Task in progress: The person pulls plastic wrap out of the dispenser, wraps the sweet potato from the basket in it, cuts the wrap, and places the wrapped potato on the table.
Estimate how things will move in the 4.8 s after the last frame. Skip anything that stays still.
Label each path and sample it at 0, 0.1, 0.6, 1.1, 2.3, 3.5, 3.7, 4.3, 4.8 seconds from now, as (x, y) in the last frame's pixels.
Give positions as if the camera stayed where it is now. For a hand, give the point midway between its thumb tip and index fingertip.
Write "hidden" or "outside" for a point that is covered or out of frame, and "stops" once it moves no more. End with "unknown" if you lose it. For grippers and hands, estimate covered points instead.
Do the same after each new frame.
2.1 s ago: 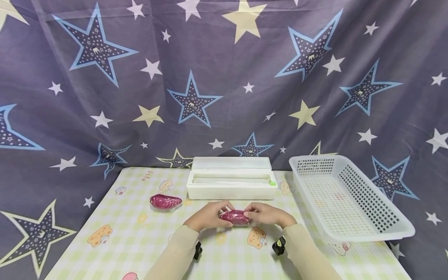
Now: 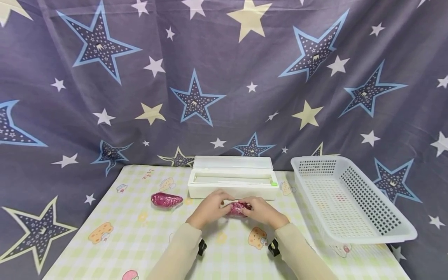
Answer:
plastic-wrapped purple sweet potato: (237, 208) (237, 208) (236, 212) (238, 218) (237, 227) stops
left hand: (228, 203) (230, 205) (229, 210) (232, 215) (230, 237) (230, 231) (229, 228) (228, 227) (231, 222)
right hand: (233, 204) (233, 205) (234, 210) (237, 216) (234, 218) (234, 219) (233, 219) (235, 224) (231, 224)

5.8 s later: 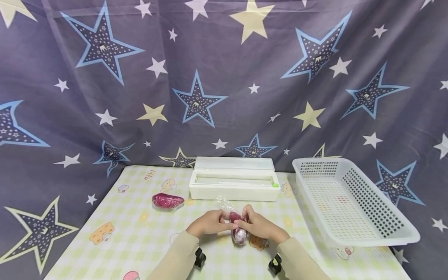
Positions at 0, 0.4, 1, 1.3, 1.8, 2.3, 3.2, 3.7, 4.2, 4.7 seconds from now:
left hand: (226, 222) (229, 224) (232, 219) (234, 219) (235, 221) (234, 225) (232, 225) (232, 226) (233, 233) (226, 229)

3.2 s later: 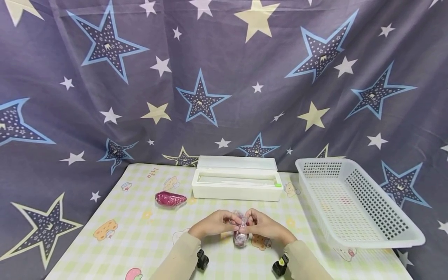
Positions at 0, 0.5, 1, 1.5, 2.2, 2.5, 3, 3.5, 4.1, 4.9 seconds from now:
plastic-wrapped purple sweet potato: (240, 231) (240, 231) (239, 229) (238, 227) (237, 216) (242, 215) (243, 215) (234, 207) (224, 205) (187, 209)
left hand: (234, 224) (234, 225) (236, 232) (229, 228) (229, 211) (230, 210) (230, 208) (221, 201) (210, 200) (171, 204)
right hand: (238, 224) (238, 225) (238, 225) (240, 221) (239, 212) (241, 208) (240, 208) (239, 205) (228, 204) (195, 212)

